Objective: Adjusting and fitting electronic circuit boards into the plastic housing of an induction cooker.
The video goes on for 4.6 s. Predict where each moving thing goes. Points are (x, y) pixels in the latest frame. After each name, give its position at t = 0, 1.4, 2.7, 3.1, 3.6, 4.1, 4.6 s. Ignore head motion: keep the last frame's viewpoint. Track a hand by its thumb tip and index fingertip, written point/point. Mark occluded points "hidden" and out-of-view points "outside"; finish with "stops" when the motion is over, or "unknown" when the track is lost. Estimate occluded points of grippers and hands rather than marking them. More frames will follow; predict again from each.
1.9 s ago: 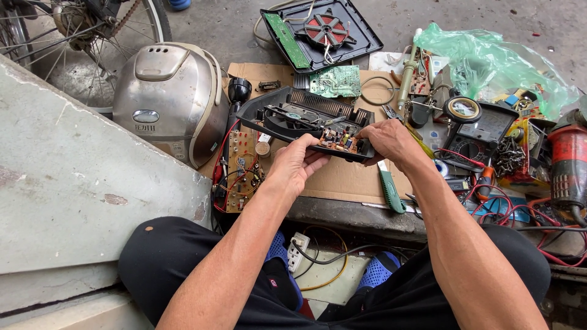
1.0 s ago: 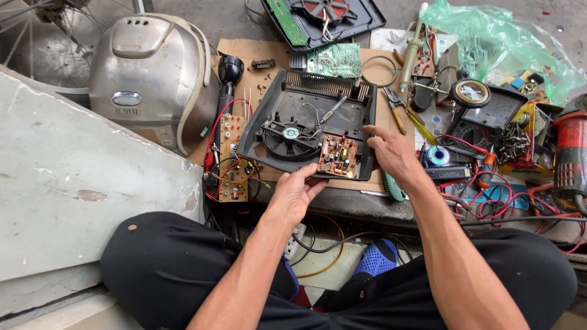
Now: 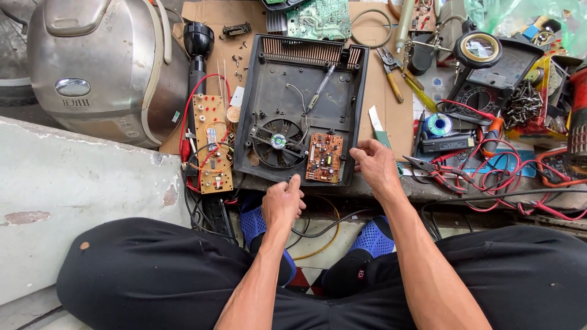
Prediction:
left hand: (297, 176)/(302, 195) (305, 171)/(308, 180) stops
right hand: (352, 151)/(352, 146) (342, 146)/(357, 150) (341, 167)/(346, 168) (339, 170)/(344, 169) stops

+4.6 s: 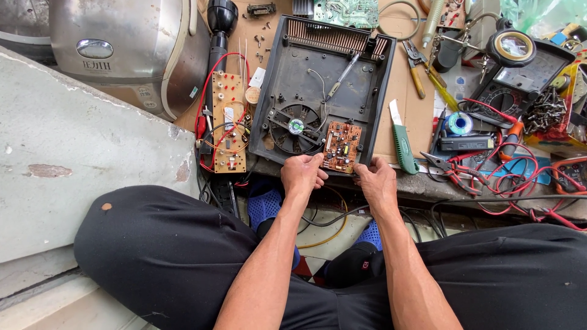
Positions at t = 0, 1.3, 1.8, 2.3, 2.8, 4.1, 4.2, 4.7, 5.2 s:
small brown circuit board: (342, 147) (342, 147) (342, 147) (342, 148) (343, 149) (346, 147) (350, 148) (386, 164) (395, 156)
left hand: (320, 160)/(321, 165) (320, 158)/(322, 166) (320, 158)/(321, 167) (319, 158)/(324, 172) (321, 159)/(324, 171) (330, 156)/(326, 163) (334, 158)/(331, 164) (361, 173)/(359, 181) (324, 154)/(316, 132)
right hand: (356, 165)/(360, 163) (356, 165)/(360, 164) (356, 164)/(360, 165) (356, 165)/(360, 164) (372, 139)/(375, 134) (364, 129)/(363, 129) (365, 127)/(365, 128) (386, 151)/(394, 142) (400, 145)/(409, 142)

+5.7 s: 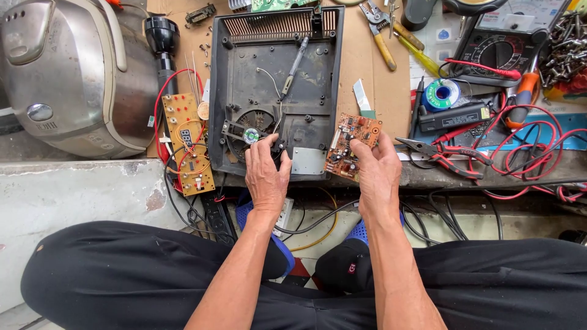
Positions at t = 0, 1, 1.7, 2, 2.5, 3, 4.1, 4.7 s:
left hand: (285, 155)/(277, 135) (287, 153)/(285, 138) (287, 144)/(287, 144) (288, 140)/(293, 140) (322, 63)/(321, 36) (284, 173)/(289, 160) (288, 180)/(293, 155) (301, 182)/(296, 153)
right hand: (350, 141)/(367, 123) (346, 149)/(361, 127) (346, 152)/(361, 130) (348, 151)/(363, 129) (354, 152)/(355, 133) (352, 151)/(358, 134) (360, 153)/(362, 140) (355, 152)/(358, 140)

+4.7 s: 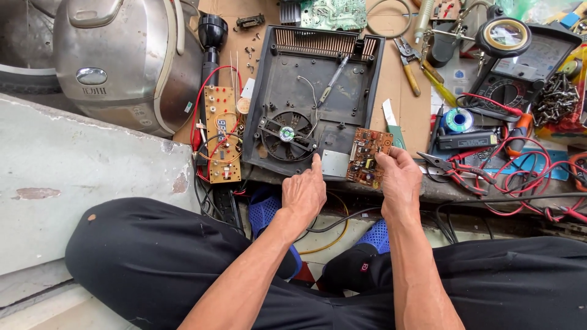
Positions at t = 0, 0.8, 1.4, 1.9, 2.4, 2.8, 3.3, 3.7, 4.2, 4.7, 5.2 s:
small brown circuit board: (370, 157) (345, 148) stops
left hand: (316, 181)/(314, 153) (324, 167)/(324, 166) (321, 166)/(323, 170) (319, 163)/(326, 163) (320, 163)/(325, 164) (320, 163)/(320, 166) (319, 167)/(322, 169) (320, 166)/(323, 170) (321, 167)/(322, 174) stops
right hand: (379, 156)/(381, 146) (357, 143)/(356, 137) (347, 163)/(358, 150) (341, 168)/(350, 153) (339, 171)/(349, 157) (366, 166)/(372, 155) (359, 171)/(368, 166) (351, 172)/(356, 163) (347, 174)/(356, 162) (366, 176)/(360, 164) (367, 182)/(362, 169)

